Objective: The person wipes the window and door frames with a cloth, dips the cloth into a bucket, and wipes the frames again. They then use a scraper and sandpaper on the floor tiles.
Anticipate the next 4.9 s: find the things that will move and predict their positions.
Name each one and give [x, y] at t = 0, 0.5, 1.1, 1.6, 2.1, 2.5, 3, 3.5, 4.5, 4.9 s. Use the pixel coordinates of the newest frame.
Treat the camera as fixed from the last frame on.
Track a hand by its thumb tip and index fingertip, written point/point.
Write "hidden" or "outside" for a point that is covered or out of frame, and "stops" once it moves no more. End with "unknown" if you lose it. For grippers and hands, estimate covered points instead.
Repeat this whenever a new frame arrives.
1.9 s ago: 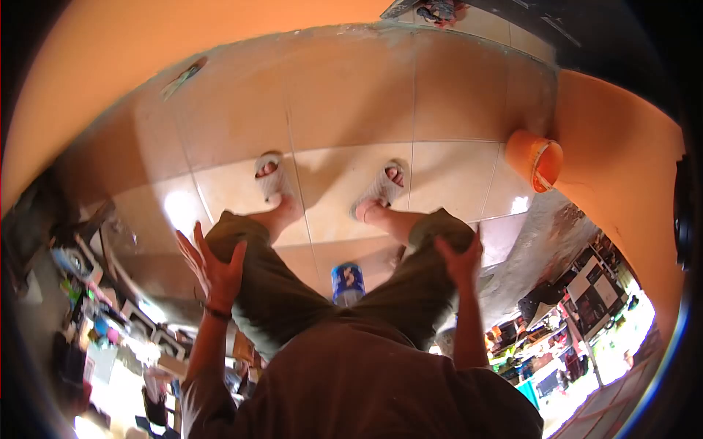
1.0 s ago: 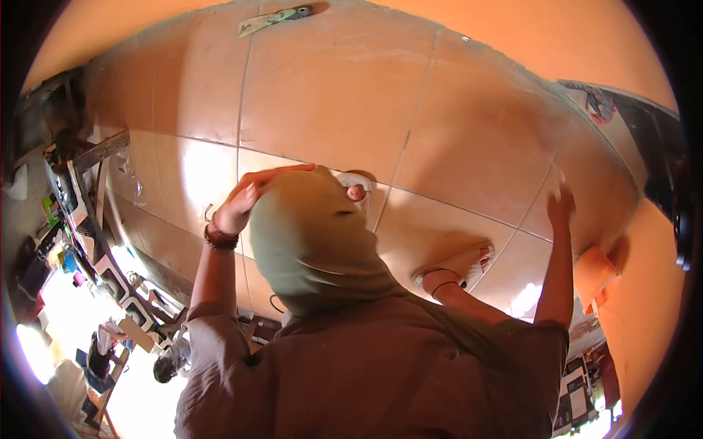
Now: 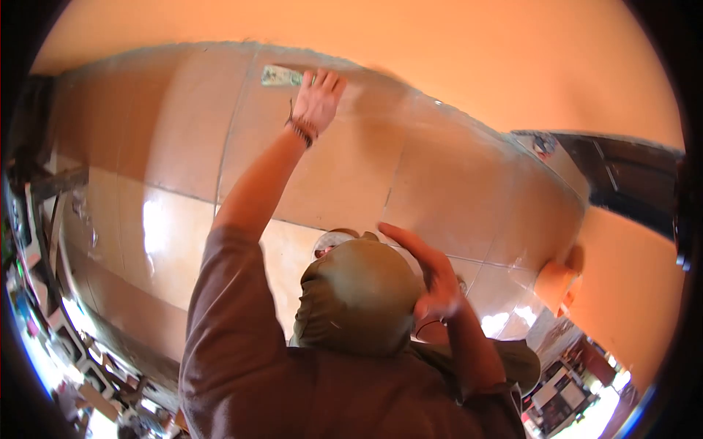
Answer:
green-handled metal scraper: [299, 78] [471, 168] [545, 203] [496, 232] [489, 246] [494, 234] [501, 213] [494, 205] [482, 227] [489, 222]
left hand: [332, 89]/[339, 80] [420, 216]/[433, 210] [449, 329]/[450, 294] [446, 250]/[447, 222] [436, 248]/[440, 201] unknown
right hand: [406, 297]/[392, 229] [470, 192]/[472, 185] [541, 222]/[559, 207] [496, 243]/[499, 234] [489, 255]/[493, 242] [496, 237]/[499, 226] [499, 227]/[503, 216] [494, 219]/[496, 208] [480, 241]/[484, 228] [483, 235]/[489, 222]

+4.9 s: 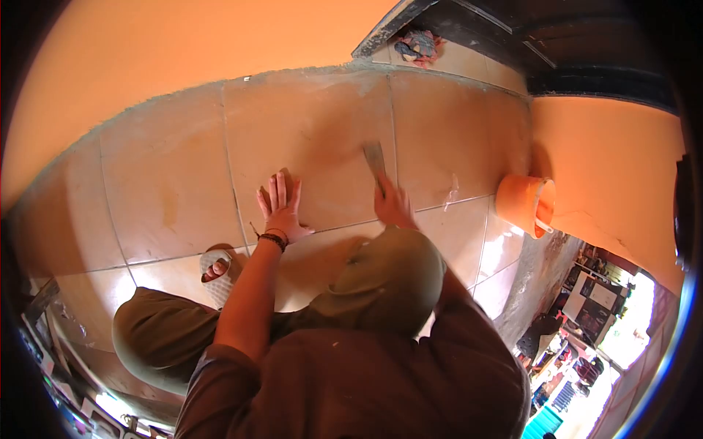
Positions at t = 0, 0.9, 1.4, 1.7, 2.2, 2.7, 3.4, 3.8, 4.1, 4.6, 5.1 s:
green-handled metal scraper: [378, 169] [359, 157] [357, 190] [334, 98] [324, 100] [340, 136] [317, 92] [304, 92] [308, 108] [300, 84] [305, 117]
left hand: [311, 230]/[297, 176] [310, 229]/[295, 176] [312, 233]/[296, 178] [311, 231]/[295, 178] [313, 231]/[295, 178] [317, 233]/[295, 176] [314, 226]/[296, 178] [292, 160]/[286, 148] [259, 140]/[257, 133] [270, 139]/[265, 133] [280, 143]/[280, 139]
right hand: [375, 187]/[377, 169] [358, 175]/[359, 155] [358, 211]/[360, 191] [332, 111]/[334, 96] [326, 111]/[326, 99] [343, 154]/[344, 139] [322, 109]/[322, 96] [303, 110]/[309, 99] [306, 120]/[314, 110] [300, 97]/[304, 90] [305, 126]/[311, 117]

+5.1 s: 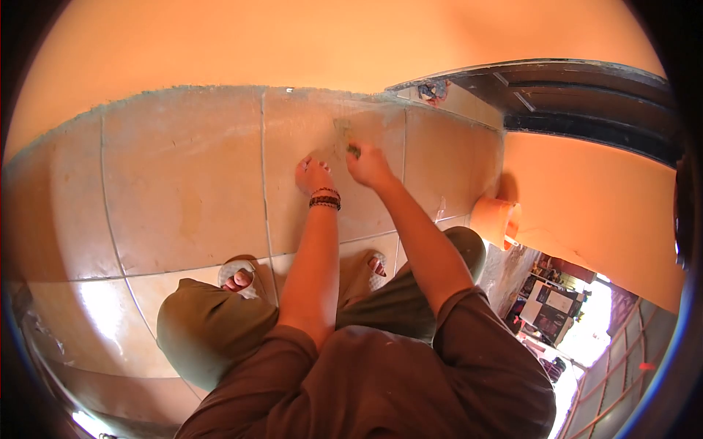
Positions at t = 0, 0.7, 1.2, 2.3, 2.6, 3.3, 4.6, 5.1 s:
green-handled metal scraper: [348, 140] [338, 161] [345, 143] [324, 152] [382, 154] [413, 167] [52, 344] [212, 345]
left hand: [315, 159]/[313, 155] [300, 144]/[301, 143] [298, 143]/[297, 141] [259, 147]/[266, 148] [310, 96]/[334, 97] [359, 101]/[376, 111] [69, 345]/[58, 337] [207, 353]/[205, 352]
right hand: [350, 149]/[351, 141] [339, 175]/[342, 163] [343, 154]/[348, 140] [326, 153]/[320, 147] [415, 161]/[388, 160] [456, 193]/[420, 178] [244, 183]/[236, 160] [291, 177]/[287, 165]

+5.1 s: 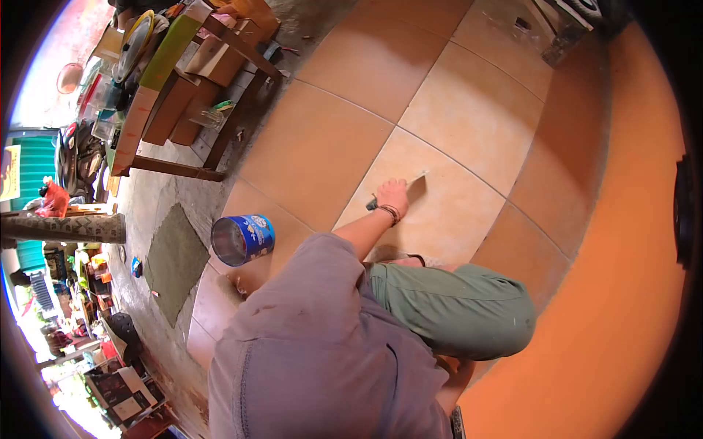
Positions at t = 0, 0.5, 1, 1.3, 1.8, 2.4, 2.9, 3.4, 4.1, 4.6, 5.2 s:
green-handled metal scraper: [395, 192] [356, 160] [356, 160] [356, 160] [356, 160] [356, 160] [356, 160] [356, 160] hidden hidden hidden
left hand: [403, 190]/[402, 186] [429, 190]/[435, 172] [512, 412]/[516, 406] [458, 418]/[459, 417] outside unknown
right hand: [467, 355]/[469, 352] [461, 333]/[465, 327] [461, 418]/[465, 422] [436, 437]/[435, 436] outside unknown

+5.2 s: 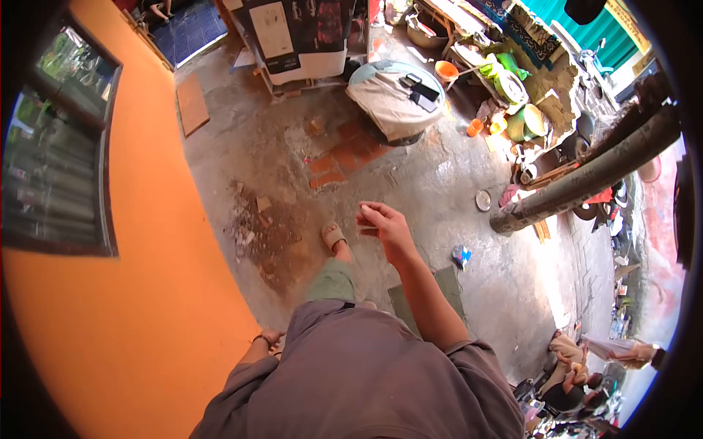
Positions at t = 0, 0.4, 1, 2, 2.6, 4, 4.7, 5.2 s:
left hand: [284, 329]/[280, 336] [277, 121]/[273, 121] [267, 47]/[261, 40] outside outside [386, 307]/[392, 315] [458, 317]/[462, 306] outside
right hand: [367, 205]/[361, 202] [353, 83]/[351, 88] outside outside outside [319, 316]/[312, 328] outside outside

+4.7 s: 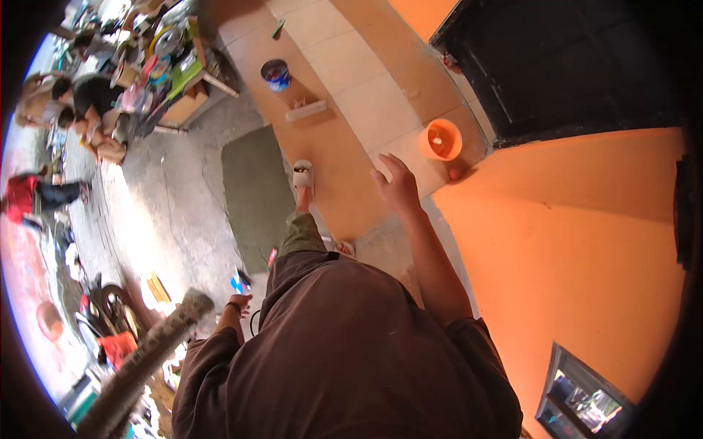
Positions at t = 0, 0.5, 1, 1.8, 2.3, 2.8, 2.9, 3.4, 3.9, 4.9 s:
left hand: [252, 292]/[248, 297] [297, 17]/[295, 17] [268, 61]/[262, 71] outside outside outside outside outside outside [211, 56]/[206, 58]
right hand: [374, 169]/[381, 151] [399, 70]/[408, 70] outside outside [373, 12]/[375, 19] outside outside outside outside [292, 6]/[291, 5]

